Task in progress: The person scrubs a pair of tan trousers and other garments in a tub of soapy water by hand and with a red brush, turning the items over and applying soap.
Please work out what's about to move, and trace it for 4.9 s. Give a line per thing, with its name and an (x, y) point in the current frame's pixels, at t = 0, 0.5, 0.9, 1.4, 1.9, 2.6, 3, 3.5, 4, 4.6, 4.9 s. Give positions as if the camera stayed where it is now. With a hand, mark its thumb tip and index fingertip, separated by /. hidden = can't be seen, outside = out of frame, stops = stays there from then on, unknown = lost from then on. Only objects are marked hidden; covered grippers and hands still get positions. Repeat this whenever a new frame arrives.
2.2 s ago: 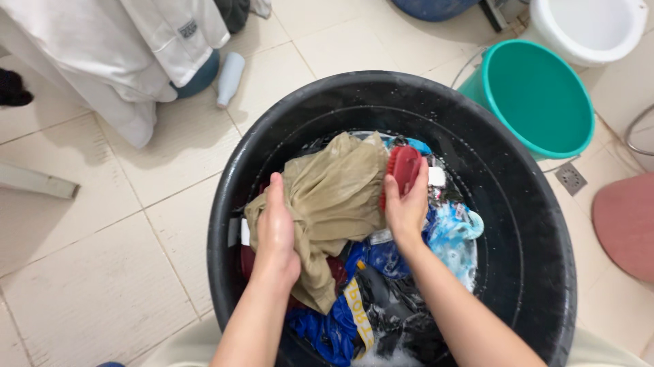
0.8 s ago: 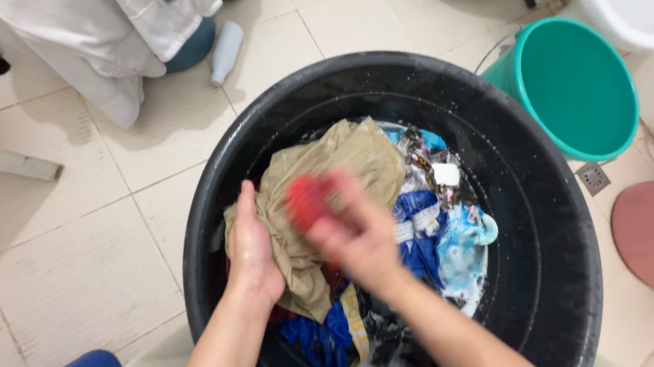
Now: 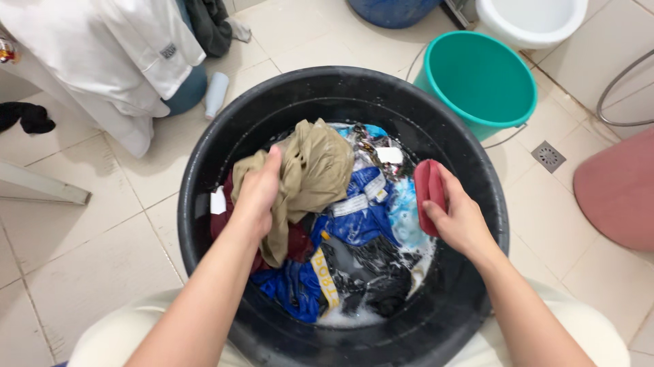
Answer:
tan trousers: (301, 175) (363, 136) (325, 217) (309, 200) (332, 221) (351, 247) (365, 255) (342, 251) (363, 222) (338, 220) (337, 188)
red scrub brush: (429, 196) (513, 160) (439, 183) (409, 198) (413, 190) stops
left hand: (274, 148)/(288, 163) outside/(335, 19) (316, 180)/(292, 170) (353, 255)/(332, 219) (341, 232)/(355, 224) (329, 213)/(315, 189) (364, 229)/(369, 214) (307, 165)/(329, 174) (362, 210)/(355, 197) (328, 189)/(332, 191) (314, 172)/(322, 174)
right hand: (424, 206)/(440, 167) (520, 161)/(542, 130) (439, 183)/(453, 150) (412, 197)/(421, 168) (374, 227)/(385, 180) (370, 205)/(368, 212) (414, 183)/(399, 199) (353, 220)/(353, 217) (405, 169)/(384, 174) (345, 222)/(362, 173) (380, 210)/(388, 150)

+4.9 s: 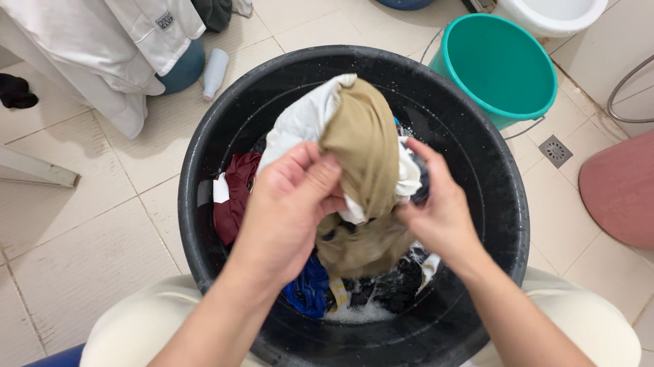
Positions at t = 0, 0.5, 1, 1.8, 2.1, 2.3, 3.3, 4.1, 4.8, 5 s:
tan trousers: (356, 178) (319, 181) (326, 182) (329, 196) (334, 196) (338, 200) (327, 201) (345, 201) (338, 188) (336, 194)
left hand: (333, 161)/(342, 163) (291, 159)/(286, 145) (323, 169)/(314, 168) (235, 151)/(236, 163) (321, 199)/(323, 176) (311, 183)/(318, 178) (274, 133)/(261, 137) (270, 121)/(283, 143) (312, 142)/(320, 140) (341, 166)/(348, 158)
right hand: (398, 203)/(410, 138) (380, 203)/(384, 186) (345, 211)/(356, 190) (420, 165)/(406, 166) (423, 148)/(397, 160) (439, 153)/(419, 162) (394, 176)/(386, 167) (431, 157)/(401, 149) (404, 163)/(421, 148) (367, 190)/(368, 182)

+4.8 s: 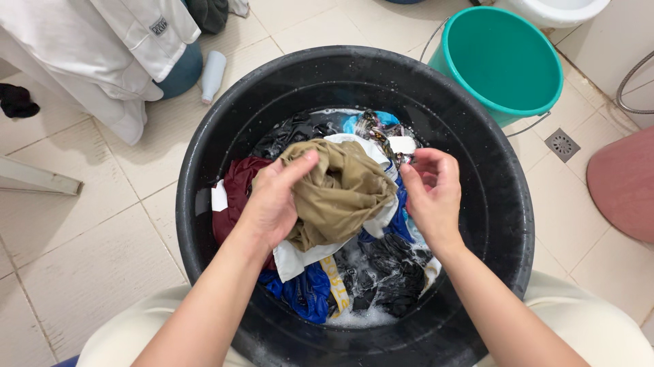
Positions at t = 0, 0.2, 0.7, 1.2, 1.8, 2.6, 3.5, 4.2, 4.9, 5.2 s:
tan trousers: (335, 196) (334, 201) (341, 203) (349, 211) (352, 210) (354, 244) (347, 224) (336, 203) (336, 197) (335, 206)
red scrub brush: (429, 187) (429, 187) (429, 187) (429, 187) (429, 187) (429, 187) (421, 196) (419, 196) (439, 230) (439, 230)
white soap bar: (402, 145) (402, 145) (402, 145) (402, 145) (402, 145) (402, 145) (402, 145) (402, 145) (396, 158) (402, 213)
light blue garment: (435, 234) (435, 234) (435, 234) (435, 234) (435, 234) (435, 234) (435, 234) (435, 234) (435, 234) (395, 148)
dark floral patterned garment: (376, 131) (376, 131) (376, 131) (376, 131) (376, 131) (376, 131) (376, 131) (376, 131) (376, 131) (385, 163)
left hand: (307, 149)/(317, 146) (337, 174)/(345, 164) (298, 145)/(310, 163) (343, 203)/(325, 182) (363, 112)/(338, 114) (329, 183)/(345, 185) (313, 155)/(330, 166) (327, 161)/(325, 168) (324, 168)/(322, 162) (321, 167)/(314, 160)
right hand: (405, 167)/(422, 151) (366, 195)/(368, 187) (383, 198)/(396, 149) (397, 180)/(385, 174) (423, 211)/(439, 171) (442, 257)/(396, 242) (433, 159)/(441, 164) (409, 172)/(420, 153) (394, 165)/(391, 145) (401, 220)/(401, 207)

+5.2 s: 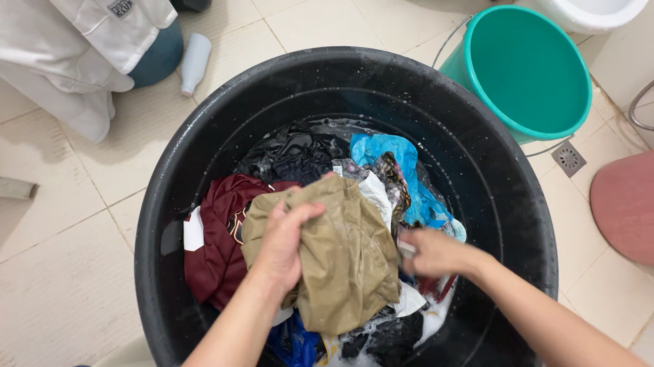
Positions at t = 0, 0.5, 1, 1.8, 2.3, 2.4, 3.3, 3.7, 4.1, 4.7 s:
tan trousers: (335, 253) (338, 250) (327, 236) (334, 251) (311, 263) (326, 273) (323, 284) (329, 298) (322, 290) (316, 278)
white soap bar: (407, 248) (363, 132) (406, 181) (344, 184) (357, 217) (411, 187) (416, 219) stops
light blue garment: (407, 178) (401, 148) (433, 220) (440, 206) stops
dark floral patterned garment: (389, 183) (421, 212) stops
left hand: (320, 207)/(312, 192) (288, 186)/(308, 174) (265, 172)/(298, 157) (269, 182)/(303, 172) (344, 219)/(378, 190) (382, 253)/(416, 227) (312, 233)/(329, 244) (308, 238)/(329, 251) (279, 215)/(295, 233) (306, 228)/(324, 233)
right hand: (406, 257)/(406, 240) (366, 139)/(355, 129) (396, 185)/(396, 186) (335, 169)/(322, 164) (358, 241)/(367, 193) (403, 205)/(404, 170) (325, 210)/(341, 255) (359, 200)/(366, 222) (287, 321)/(296, 316) (347, 201)/(347, 234)

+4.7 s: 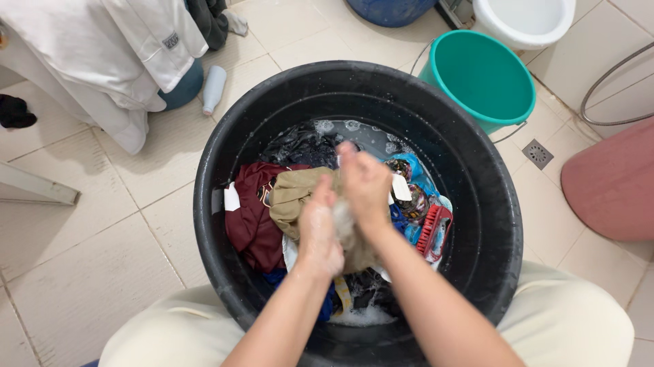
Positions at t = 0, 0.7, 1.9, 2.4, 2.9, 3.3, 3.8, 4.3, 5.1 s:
tan trousers: (325, 214) (331, 206) (347, 213) (398, 92) (310, 182) (313, 183) (306, 177) (313, 172) (302, 174)
red scrub brush: (433, 229) (433, 229) (433, 229) (433, 229) (428, 228) (425, 207) (360, 153) (378, 130) (333, 125)
left hand: (315, 179)/(329, 185) (312, 187)/(326, 201) (279, 129)/(266, 142) outside (294, 184)/(294, 183) (326, 182)/(318, 182) (311, 150)/(319, 161) (273, 152)/(282, 157) (308, 148)/(310, 145)
right hand: (344, 149)/(346, 179) (349, 176)/(333, 209) (411, 231)/(431, 223) outside (433, 233)/(447, 214) (426, 196)/(435, 181) (350, 178)/(346, 162) (380, 144)/(381, 138) (333, 152)/(337, 145)

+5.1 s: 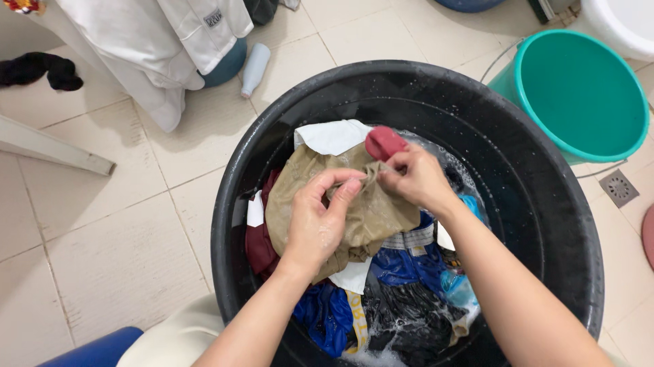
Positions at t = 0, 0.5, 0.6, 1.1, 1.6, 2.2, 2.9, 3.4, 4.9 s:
tan trousers: (339, 204) (348, 206) (345, 203) (337, 207) (345, 212) (353, 197) (341, 194) (348, 193) (324, 189)
red scrub brush: (386, 146) (426, 165) (422, 147) (387, 208) (378, 190) (313, 271) (338, 213) (326, 244) (325, 230)
left hand: (355, 185)/(357, 179) (337, 201)/(328, 198) (332, 195)/(327, 201) (307, 193)/(330, 217) (312, 203)/(333, 225) (305, 194)/(315, 225) (300, 197)/(324, 213) (294, 193)/(317, 217) (279, 190)/(317, 205)
right hand: (380, 175)/(386, 166) (411, 169)/(431, 176) (414, 151)/(435, 143) (371, 195)/(383, 178) (365, 171)/(380, 187) (331, 240)/(345, 249) (339, 206)/(355, 209) (327, 229)/(353, 231) (318, 210)/(342, 216)

